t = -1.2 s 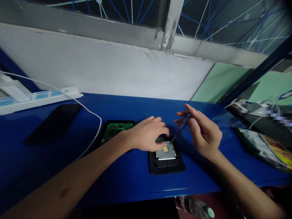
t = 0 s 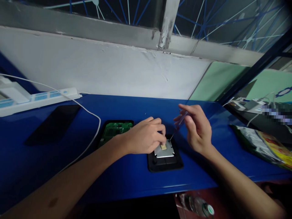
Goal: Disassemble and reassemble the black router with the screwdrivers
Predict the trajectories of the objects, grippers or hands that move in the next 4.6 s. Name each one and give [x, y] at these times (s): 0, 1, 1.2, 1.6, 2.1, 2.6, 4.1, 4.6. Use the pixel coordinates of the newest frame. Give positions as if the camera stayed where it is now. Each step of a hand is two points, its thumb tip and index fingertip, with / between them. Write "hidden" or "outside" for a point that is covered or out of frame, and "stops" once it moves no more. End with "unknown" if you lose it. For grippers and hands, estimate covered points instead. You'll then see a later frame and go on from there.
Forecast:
left hand: [159, 139]/[162, 148] [150, 176]/[157, 159] [148, 178]/[157, 160] [146, 177]/[157, 156] stops
right hand: [186, 118]/[181, 106] [180, 119]/[181, 104] [180, 120]/[179, 111] [176, 122]/[179, 109] [184, 118]/[180, 107] [185, 119]/[182, 103] [178, 122]/[177, 108] [178, 122]/[176, 111]

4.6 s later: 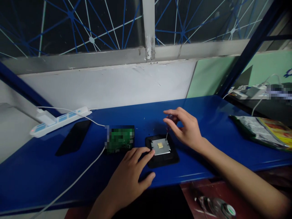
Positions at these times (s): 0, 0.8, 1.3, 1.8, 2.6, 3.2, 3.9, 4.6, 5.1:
small screwdriver with clear purple and red handle: [169, 125] [159, 124] [158, 124] [162, 121] [169, 128] stops
left hand: [149, 171]/[156, 153] [150, 172]/[156, 153] [151, 172]/[156, 153] [150, 172]/[156, 152] [157, 165]/[161, 154] [161, 164]/[165, 153] [166, 163]/[169, 152] [167, 163]/[169, 153] [167, 164]/[169, 154]

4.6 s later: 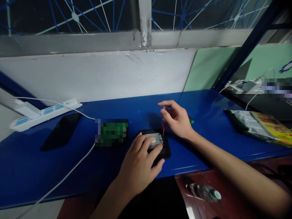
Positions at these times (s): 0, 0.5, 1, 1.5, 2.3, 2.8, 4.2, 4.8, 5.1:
small screwdriver with clear purple and red handle: [164, 123] [164, 124] [163, 124] [163, 124] [163, 125] [163, 129] [159, 130] [161, 129] [160, 128]
left hand: [160, 157]/[162, 147] [160, 157]/[162, 148] [161, 157]/[163, 147] [161, 158]/[162, 147] [161, 158]/[162, 148] [161, 158]/[158, 144] [148, 159]/[147, 145] stops
right hand: [162, 111]/[158, 106] [160, 113]/[157, 108] [160, 113]/[157, 108] [161, 113]/[158, 108] [161, 115]/[159, 109] [164, 123]/[159, 116] [161, 125]/[156, 113] [159, 128]/[157, 113] [166, 123]/[155, 110]

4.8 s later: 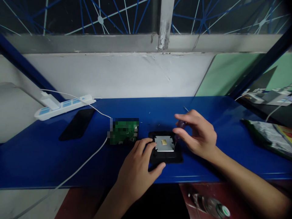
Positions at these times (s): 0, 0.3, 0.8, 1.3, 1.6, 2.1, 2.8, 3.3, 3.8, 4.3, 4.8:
small screwdriver with clear purple and red handle: [178, 132] [177, 130] [179, 131] [180, 132] [178, 130] [178, 131] [179, 130] [179, 133] [178, 133] [183, 136] [179, 128]
right hand: [175, 130]/[176, 115] [182, 126]/[174, 112] [183, 128]/[174, 116] [173, 131]/[173, 120] [183, 127]/[177, 111] [185, 129]/[174, 118] [184, 128]/[176, 110] [183, 130]/[173, 120] [176, 129]/[174, 120] [170, 132]/[178, 130] [182, 122]/[178, 105]

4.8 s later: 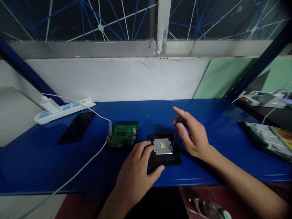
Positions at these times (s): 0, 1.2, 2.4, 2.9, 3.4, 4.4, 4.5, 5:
small screwdriver with clear purple and red handle: [177, 131] [160, 122] [166, 126] stops
left hand: [156, 164]/[156, 149] [157, 164]/[156, 149] [156, 161]/[153, 143] [156, 161]/[154, 144] [156, 161]/[154, 144] [157, 160]/[156, 147] stops
right hand: [179, 125]/[175, 109] [163, 124]/[167, 119] [169, 117]/[169, 112] stops

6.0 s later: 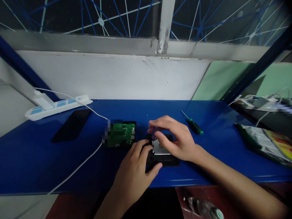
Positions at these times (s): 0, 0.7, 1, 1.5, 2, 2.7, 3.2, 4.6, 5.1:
right hand: [158, 134]/[149, 123] [156, 131]/[153, 118] [159, 129]/[157, 112] [160, 131]/[153, 117] [154, 133]/[152, 120] [158, 133]/[151, 119] [153, 134]/[151, 120] [158, 131]/[152, 118] [156, 133]/[151, 121]

